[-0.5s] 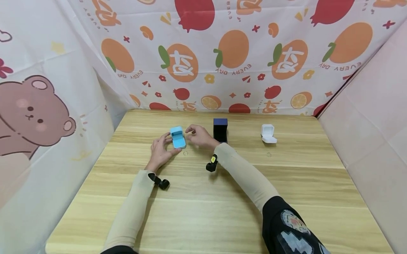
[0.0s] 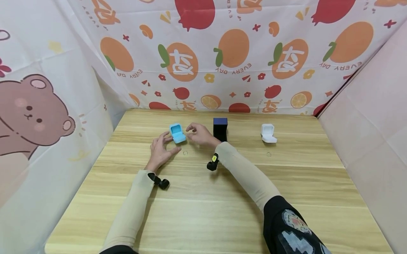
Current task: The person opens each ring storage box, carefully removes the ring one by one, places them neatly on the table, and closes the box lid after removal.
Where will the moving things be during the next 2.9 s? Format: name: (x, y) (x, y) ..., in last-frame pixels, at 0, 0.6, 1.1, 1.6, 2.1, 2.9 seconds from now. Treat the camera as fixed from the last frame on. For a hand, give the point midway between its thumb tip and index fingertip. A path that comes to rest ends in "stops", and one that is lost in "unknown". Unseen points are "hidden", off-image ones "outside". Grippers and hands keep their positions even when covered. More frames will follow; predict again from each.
left hand: (163, 140) (164, 139) (158, 133) (159, 117) (172, 105) (184, 100)
right hand: (175, 133) (176, 133) (177, 130) (180, 112) (192, 98) (215, 95)

